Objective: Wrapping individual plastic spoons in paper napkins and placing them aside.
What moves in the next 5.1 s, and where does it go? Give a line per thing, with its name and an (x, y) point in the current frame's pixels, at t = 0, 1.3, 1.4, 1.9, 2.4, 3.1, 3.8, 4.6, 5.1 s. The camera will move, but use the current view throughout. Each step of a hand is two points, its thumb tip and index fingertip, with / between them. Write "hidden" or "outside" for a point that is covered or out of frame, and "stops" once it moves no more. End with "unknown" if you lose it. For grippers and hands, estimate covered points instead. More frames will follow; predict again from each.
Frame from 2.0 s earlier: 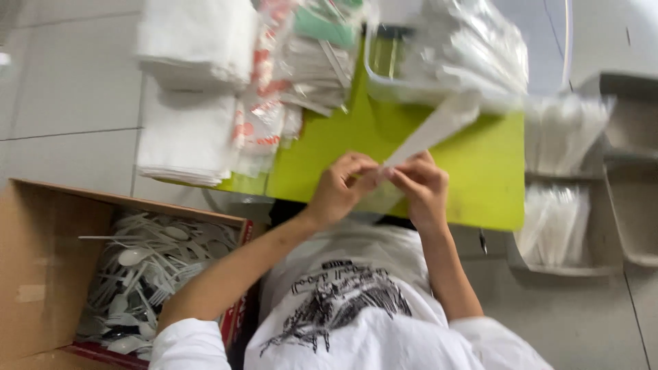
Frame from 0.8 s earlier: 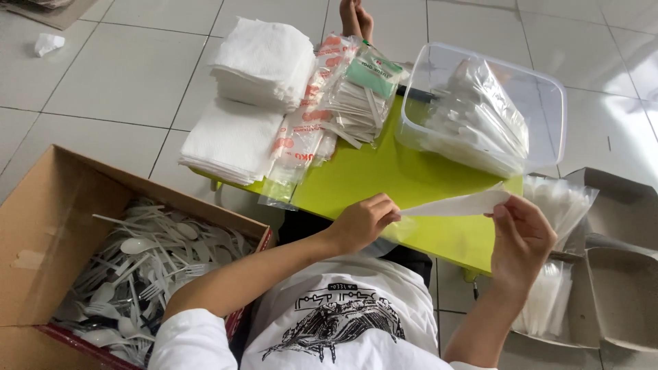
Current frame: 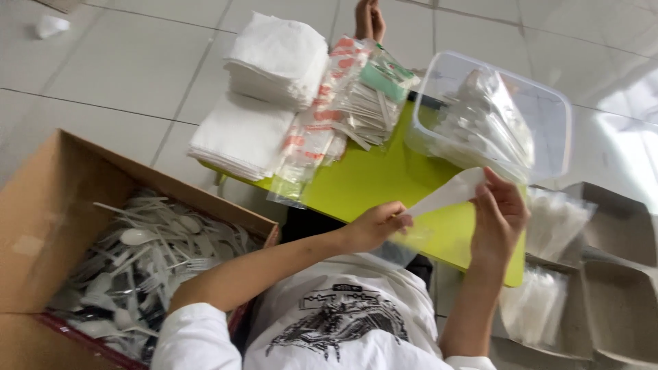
napkin-wrapped cutlery roll: (447, 194) (366, 194) (371, 184) (472, 148) (502, 108) (488, 101) hidden hidden hidden
clear plastic sleeve: (399, 243) (374, 202) (383, 190) (476, 145) (506, 107) (491, 98) hidden hidden hidden
left hand: (411, 218)/(409, 223) (364, 147)/(364, 146) (365, 144)/(355, 137) (454, 106)/(450, 101) (480, 74)/(478, 59) (472, 71)/(474, 64) (111, 316)/(108, 295) (145, 236)/(144, 230) (173, 250)/(175, 240)
right hand: (481, 188)/(490, 172) (381, 215)/(395, 192) (392, 205)/(400, 191) (516, 174)/(517, 168) (569, 117)/(589, 103) (524, 118)/(532, 89) (104, 176)/(68, 161) (183, 223)/(174, 213) (187, 223)/(167, 210)

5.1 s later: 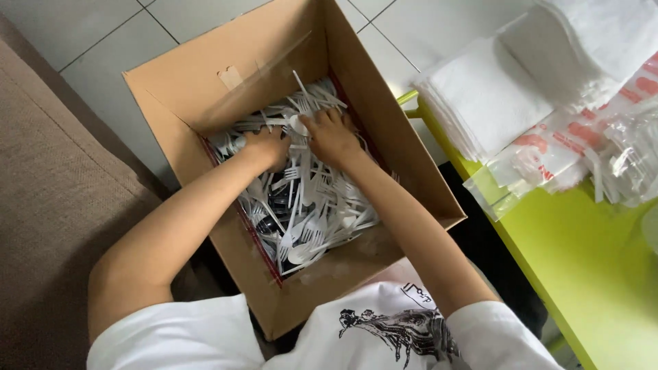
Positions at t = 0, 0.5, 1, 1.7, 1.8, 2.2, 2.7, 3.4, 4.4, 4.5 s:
white plastic fork and spoon: (306, 111) (316, 105) (305, 116) (314, 90) (325, 80) (319, 84) (307, 101) (318, 104) (304, 81) (305, 83)
left hand: (281, 153)/(285, 144) (276, 157)/(280, 153) (291, 148)/(291, 138) (292, 127)/(300, 115) (285, 139)/(311, 123) (301, 131)/(304, 132) (281, 82)/(286, 84) (312, 92)/(318, 86) (301, 58)/(302, 54) (298, 62)/(303, 57)
right hand: (312, 139)/(304, 117) (317, 121)/(312, 113) (299, 127)/(297, 113) (325, 106)/(312, 81) (336, 96)/(328, 85) (333, 102)/(323, 84) (327, 118)/(310, 108) (315, 120)/(308, 116) (315, 99)/(306, 96) (313, 100)/(304, 96)

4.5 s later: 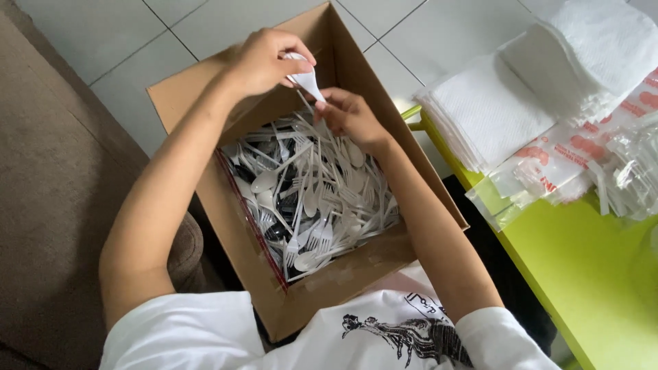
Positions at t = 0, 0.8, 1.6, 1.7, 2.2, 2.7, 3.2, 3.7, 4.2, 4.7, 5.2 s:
white plastic fork and spoon: (313, 87) (523, 89) (608, 113) (607, 120) (632, 131) outside (598, 243) (582, 241) (570, 273) (562, 266) (553, 257)
white paper napkin: (488, 110) (488, 110) (482, 118) (499, 114) (550, 107) (568, 277) (579, 285) (582, 279) (615, 284) (587, 277) (579, 273)
left hand: (306, 68)/(311, 64) (458, 93)/(471, 82) (479, 124)/(480, 101) (485, 106)/(494, 78) (479, 94)/(505, 81) (519, 305)/(546, 282) (500, 268)/(532, 272) (538, 286)/(558, 272) (558, 275)/(565, 267) (559, 257)/(554, 256) (547, 248)/(551, 247)
right hand: (320, 104)/(311, 100) (513, 112)/(504, 84) (595, 131)/(593, 101) (596, 131)/(596, 102) (607, 138)/(610, 111) outside (619, 278)/(619, 254) (600, 276)/(600, 251) (575, 287)/(570, 274) (563, 282)/(559, 265) (563, 277)/(559, 262)

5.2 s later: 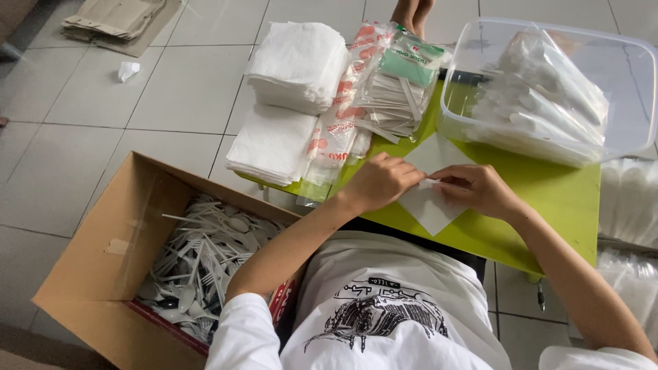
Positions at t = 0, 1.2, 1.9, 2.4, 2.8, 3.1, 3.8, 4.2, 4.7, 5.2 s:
white plastic fork and spoon: (426, 181) (430, 191) (429, 196) (424, 204) stops
left hand: (416, 178)/(418, 176) (408, 194)/(424, 189) (414, 198)/(427, 194) (409, 201)/(414, 201) (410, 199)/(414, 200) (411, 200)/(416, 200) (409, 196)/(410, 199) (406, 196)/(411, 199) (404, 197)/(410, 198) (402, 201)/(413, 199)
right hand: (443, 189)/(435, 180) (462, 197)/(458, 191) (461, 199)/(461, 191) (466, 208)/(460, 200) (467, 207)/(463, 200) (469, 205)/(464, 198) (438, 281)/(434, 257) (435, 281)/(433, 286) (453, 202)/(449, 199) (440, 215)/(449, 204)

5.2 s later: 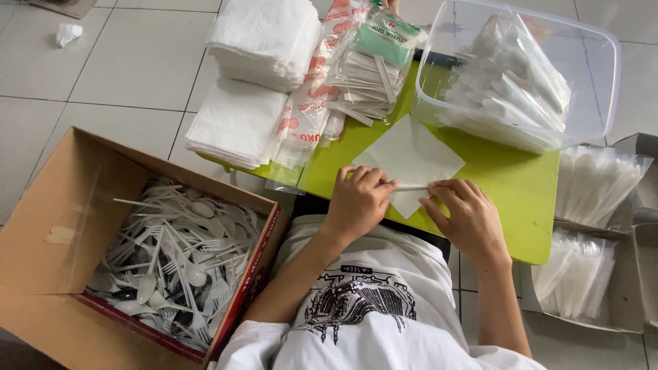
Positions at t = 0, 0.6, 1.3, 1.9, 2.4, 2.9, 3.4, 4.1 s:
left hand: (383, 188)/(394, 186) (380, 189)/(393, 187) (377, 191)/(398, 178) (381, 195)/(397, 192) (381, 197)/(395, 193) (379, 193)/(387, 195) (369, 194)/(375, 188) (377, 195)/(377, 194)
right hand: (421, 201)/(430, 191) (400, 210)/(431, 185) (422, 186)/(421, 180) (436, 172)/(439, 167) (408, 191)/(408, 183) (409, 200)/(408, 185) (412, 199)/(408, 182) (421, 200)/(411, 193)

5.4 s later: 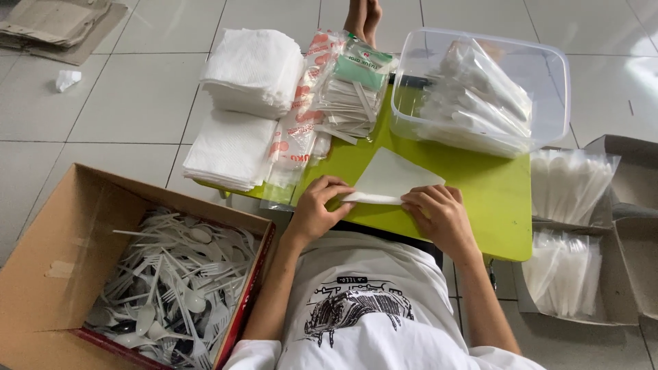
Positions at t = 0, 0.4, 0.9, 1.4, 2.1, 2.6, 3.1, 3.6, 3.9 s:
white paper napkin: (391, 182) (388, 182) (383, 190) (386, 190) (384, 188) (384, 187) (380, 189) stops
left hand: (352, 203)/(353, 189) (350, 200)/(345, 189) (347, 217)/(344, 192) (342, 209)/(345, 192) (341, 192)/(342, 181) (342, 194)/(346, 180) (344, 191)/(341, 178) (336, 193)/(343, 177) (334, 197)/(343, 179)
right hand: (405, 207)/(401, 198) (407, 209)/(402, 202) (409, 208)/(400, 198) (411, 206)/(409, 200) (411, 208)/(408, 194) (420, 206)/(411, 190) stops

